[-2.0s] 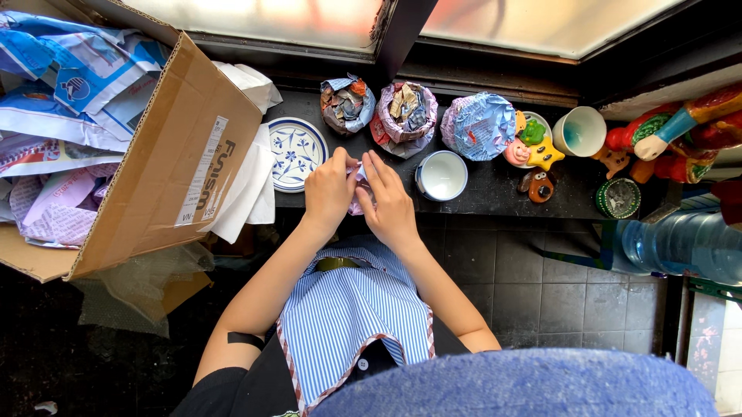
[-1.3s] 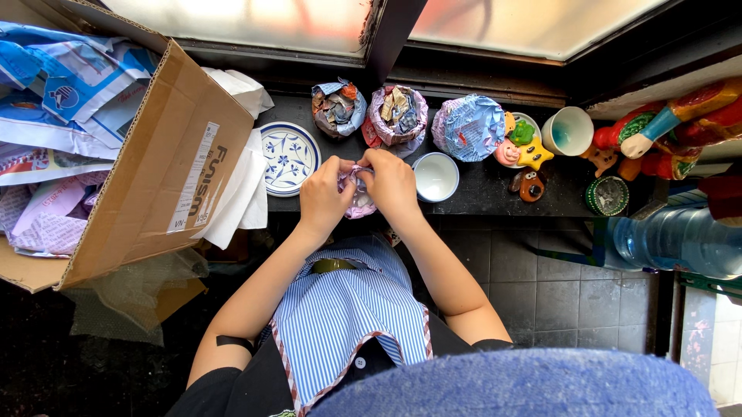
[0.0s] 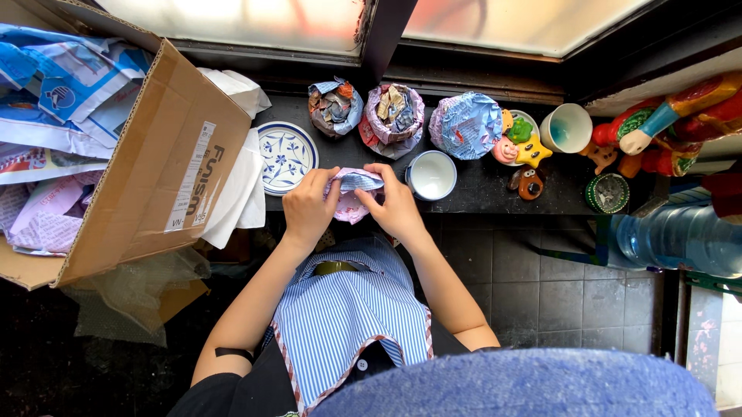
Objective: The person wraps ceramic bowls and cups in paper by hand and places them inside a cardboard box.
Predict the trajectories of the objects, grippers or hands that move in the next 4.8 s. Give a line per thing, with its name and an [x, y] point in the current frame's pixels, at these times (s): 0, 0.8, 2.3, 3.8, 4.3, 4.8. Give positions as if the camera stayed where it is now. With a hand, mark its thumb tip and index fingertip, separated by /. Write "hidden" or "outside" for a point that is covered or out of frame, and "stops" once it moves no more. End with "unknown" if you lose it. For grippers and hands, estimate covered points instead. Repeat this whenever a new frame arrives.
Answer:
cup wrapped in lilac newspaper: [354, 195] [346, 191] [352, 187] [349, 184] [333, 200] [342, 204]
left hand: [337, 181]/[335, 171] [334, 186]/[339, 156] [342, 168]/[340, 163] [367, 198]/[343, 151] [301, 201]/[345, 164] [313, 193]/[355, 182]
right hand: [355, 190]/[366, 165] [356, 177]/[347, 156] [353, 164]/[356, 158] [366, 180]/[358, 151] [365, 195]/[354, 170] [329, 237]/[349, 166]

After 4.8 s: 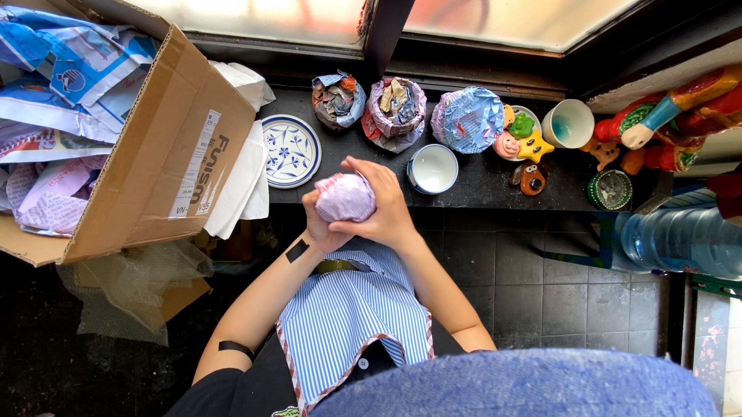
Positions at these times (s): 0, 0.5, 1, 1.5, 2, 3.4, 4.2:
cup wrapped in lilac newspaper: [344, 198] [352, 218] [350, 222] [350, 186] [350, 189] [355, 189] [348, 187]
left hand: [316, 187]/[357, 177] [326, 210]/[374, 200] [331, 215]/[376, 200] [364, 207]/[344, 152] [366, 206]/[349, 160] [353, 166]/[350, 161] [341, 170]/[336, 164]
right hand: [331, 230]/[351, 159] [355, 248]/[350, 205] [370, 197]/[366, 212] [371, 183]/[383, 152] [364, 176]/[364, 161] [360, 168]/[363, 162] [358, 170]/[371, 171]

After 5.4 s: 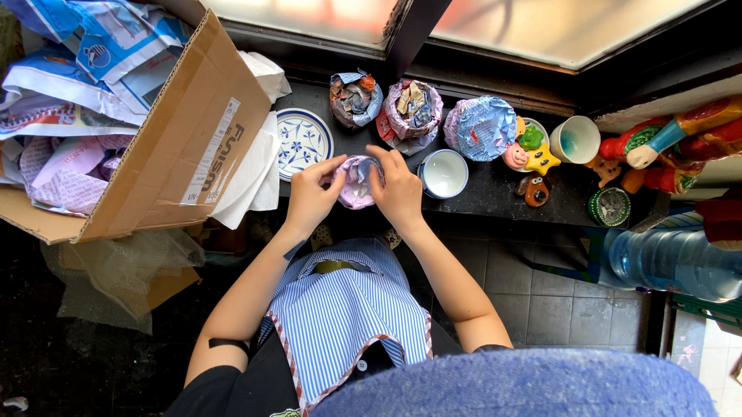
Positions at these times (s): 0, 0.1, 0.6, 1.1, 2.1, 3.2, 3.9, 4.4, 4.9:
cup wrapped in lilac newspaper: [358, 183] [358, 179] [358, 181] [362, 171] [337, 178] stops
lilac newspaper sheet with photo: [67, 174] [67, 174] [67, 174] [67, 174] [93, 172] [41, 119] [111, 88] [257, 5] [384, 96]
left hand: [343, 174]/[344, 157] [345, 168]/[347, 152] [358, 173]/[349, 148] [374, 196]/[354, 140] [8, 165]/[12, 129] [42, 166]/outside [53, 168]/outside [34, 158]/outside [293, 217]/[206, 156]
right hand: [372, 167]/[372, 151] [371, 164]/[373, 152] [362, 163]/[376, 155] [369, 162]/[381, 147] [78, 152]/[30, 160] outside/[10, 36] outside outside [564, 87]/[541, 36]

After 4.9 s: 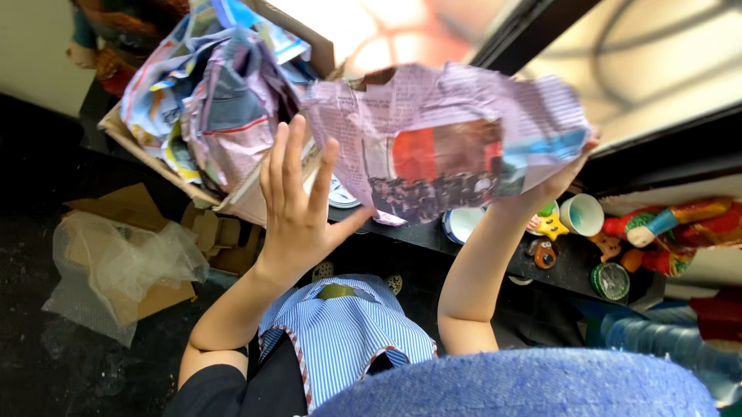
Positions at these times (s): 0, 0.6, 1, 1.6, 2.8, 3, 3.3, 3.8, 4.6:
lilac newspaper sheet with photo: [441, 141] [428, 203] [396, 177] [402, 218] [417, 221] [414, 212] [413, 220] [389, 202] [378, 203]
left hand: [373, 214]/[338, 149] [401, 253]/[373, 177] [377, 220]/[355, 169] [402, 233]/[393, 177] [423, 243]/[417, 188] [424, 255]/[421, 181] [412, 231]/[424, 194] [393, 233]/[375, 183] [384, 232]/[384, 198]
right hand: [587, 151]/[569, 114] [503, 176]/[486, 170] [450, 196]/[477, 177] [402, 227]/[425, 194] [397, 221]/[411, 207] [407, 228]/[434, 190] [418, 213]/[419, 186] [403, 180]/[401, 186] [387, 194]/[389, 185]

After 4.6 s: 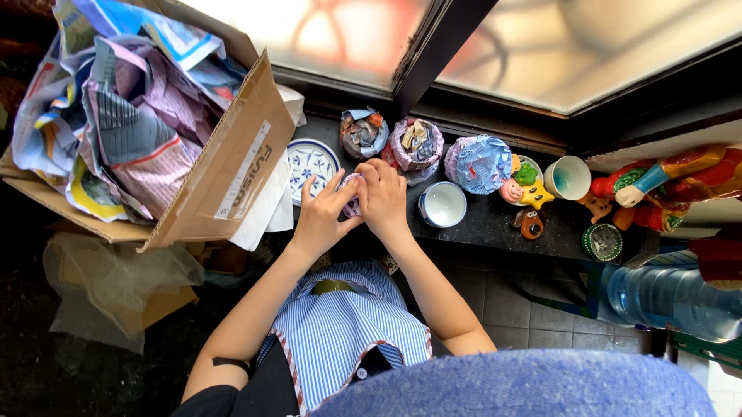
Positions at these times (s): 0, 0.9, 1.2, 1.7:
cup wrapped in lilac newspaper: [351, 197] [362, 194] [360, 197] [356, 179]
lilac newspaper sheet with photo: [352, 188] [361, 189] [357, 191] [356, 169]
left hand: [360, 218]/[355, 183] [358, 210]/[352, 192] [356, 209]/[350, 196] [368, 204]/[354, 157]
right hand: [359, 179]/[360, 168] [374, 202]/[373, 183] [369, 201]/[368, 190] [355, 195]/[358, 179]

